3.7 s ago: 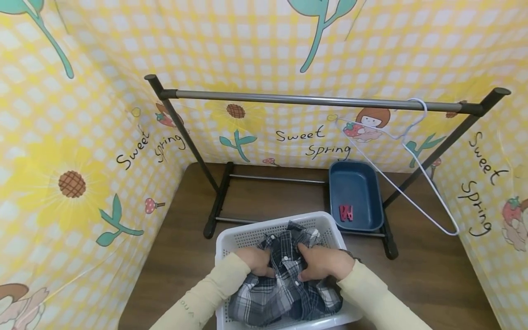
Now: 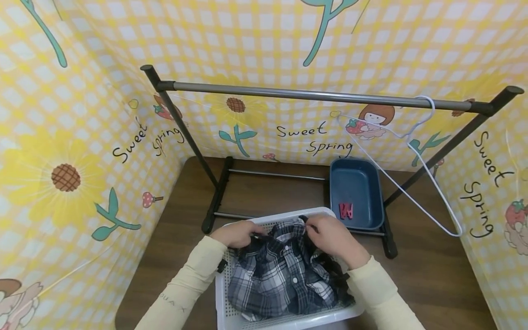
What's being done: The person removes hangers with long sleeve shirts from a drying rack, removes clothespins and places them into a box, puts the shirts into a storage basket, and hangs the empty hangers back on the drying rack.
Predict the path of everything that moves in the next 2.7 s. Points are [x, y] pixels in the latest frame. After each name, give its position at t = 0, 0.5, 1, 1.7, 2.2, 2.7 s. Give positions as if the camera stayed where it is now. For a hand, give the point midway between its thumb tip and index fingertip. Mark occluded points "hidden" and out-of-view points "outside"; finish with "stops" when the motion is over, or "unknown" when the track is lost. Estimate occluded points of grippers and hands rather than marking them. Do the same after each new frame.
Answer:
left hand: [251, 235] [261, 221] [268, 219] [273, 239] [276, 245] unknown
right hand: [297, 229] [303, 228] [280, 229] [279, 243] [279, 249] unknown

